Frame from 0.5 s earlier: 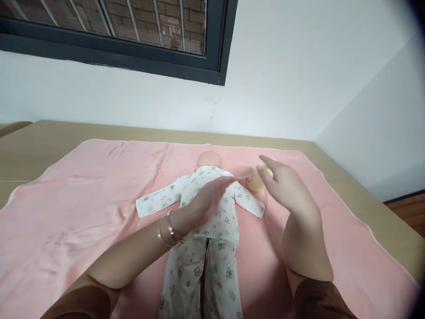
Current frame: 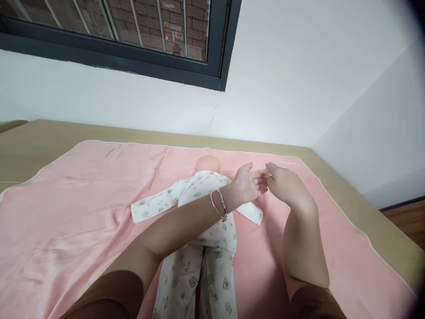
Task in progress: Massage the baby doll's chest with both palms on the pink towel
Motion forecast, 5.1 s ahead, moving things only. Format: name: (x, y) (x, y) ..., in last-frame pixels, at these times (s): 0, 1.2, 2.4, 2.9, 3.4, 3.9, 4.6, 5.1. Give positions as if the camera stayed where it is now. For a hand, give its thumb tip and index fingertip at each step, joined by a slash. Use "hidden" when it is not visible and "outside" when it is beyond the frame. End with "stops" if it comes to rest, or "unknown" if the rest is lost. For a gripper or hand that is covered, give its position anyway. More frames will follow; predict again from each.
left hand: (252, 165)/(267, 172) (222, 205)/(242, 208) (212, 198)/(229, 192) (170, 168)/(198, 161) (203, 185)/(205, 184) (194, 180)/(201, 176) (198, 189)/(201, 178) (198, 191)/(202, 182)
right hand: (274, 177)/(263, 176) (192, 260)/(195, 204) (195, 228)/(190, 201) (181, 255)/(179, 211) (204, 204)/(204, 185) (205, 196)/(203, 180) (207, 196)/(205, 182) (213, 191)/(219, 181)

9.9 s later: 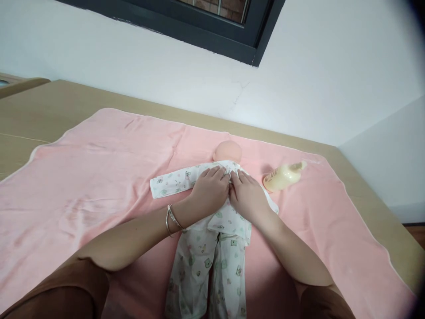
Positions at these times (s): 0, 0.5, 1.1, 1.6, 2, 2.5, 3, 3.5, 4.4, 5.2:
left hand: (227, 184)/(230, 177) (226, 182)/(229, 172) (225, 177)/(223, 164) (225, 177)/(224, 164) (226, 177)/(224, 164) (228, 184)/(231, 173) (225, 185)/(228, 171) (226, 177)/(224, 163) (228, 177)/(224, 164) (218, 164)/(225, 164)
right hand: (231, 186)/(231, 172) (231, 182)/(231, 169) (232, 175)/(233, 165) (232, 176)/(233, 165) (232, 176)/(233, 164) (233, 184)/(228, 170) (232, 181)/(231, 168) (232, 175)/(235, 163) (232, 176)/(236, 164) (222, 186)/(223, 167)

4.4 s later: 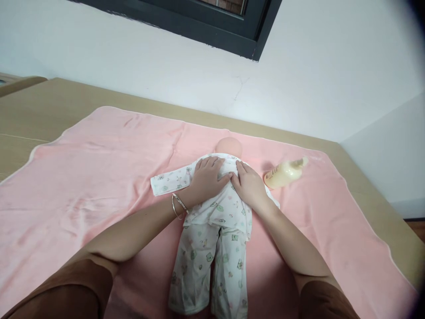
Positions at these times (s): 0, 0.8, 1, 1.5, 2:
left hand: (228, 174)/(224, 161) (218, 162)/(226, 162) (217, 162)/(224, 162) (217, 163)/(224, 161) (233, 186)/(234, 172)
right hand: (233, 173)/(236, 161) (223, 183)/(224, 165) (226, 180)/(226, 161) (219, 188)/(218, 168) (253, 177)/(249, 156)

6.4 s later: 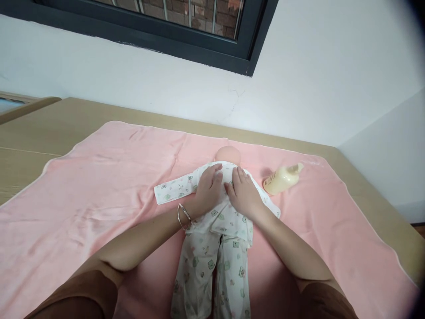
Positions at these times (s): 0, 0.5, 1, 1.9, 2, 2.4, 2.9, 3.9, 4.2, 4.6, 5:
left hand: (219, 172)/(223, 167) (216, 169)/(221, 165) (215, 169)/(221, 167) (222, 176)/(222, 167) (222, 176)/(224, 169) (224, 180)/(224, 173) (226, 186)/(227, 180) (228, 183)/(223, 171) (228, 183)/(222, 169) (228, 183)/(222, 168) (228, 181)/(225, 171)
right hand: (226, 184)/(233, 169) (223, 185)/(226, 169) (224, 184)/(229, 169) (232, 177)/(234, 174) (233, 178)/(233, 172) (236, 182)/(238, 185) (237, 185)/(236, 186) (234, 176)/(238, 180) (234, 177)/(237, 178) (234, 177)/(236, 178) (233, 178)/(234, 172)

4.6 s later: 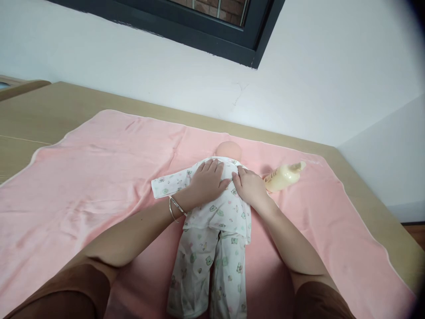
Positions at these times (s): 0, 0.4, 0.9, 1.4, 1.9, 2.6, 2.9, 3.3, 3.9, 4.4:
left hand: (228, 179)/(222, 164) (228, 177)/(225, 167) (222, 174)/(220, 175) (224, 178)/(223, 181) (225, 175)/(223, 165) (225, 177)/(223, 164) (223, 180)/(226, 172) (225, 181)/(227, 170) (227, 176)/(224, 165) (226, 176)/(224, 165)
right hand: (234, 173)/(236, 174) (233, 174)/(234, 168) (231, 178)/(235, 177) (232, 185)/(231, 179) (231, 176)/(235, 165) (231, 179)/(231, 165) (230, 183)/(232, 173) (230, 182)/(228, 169) (231, 177)/(234, 164) (232, 177)/(233, 163)

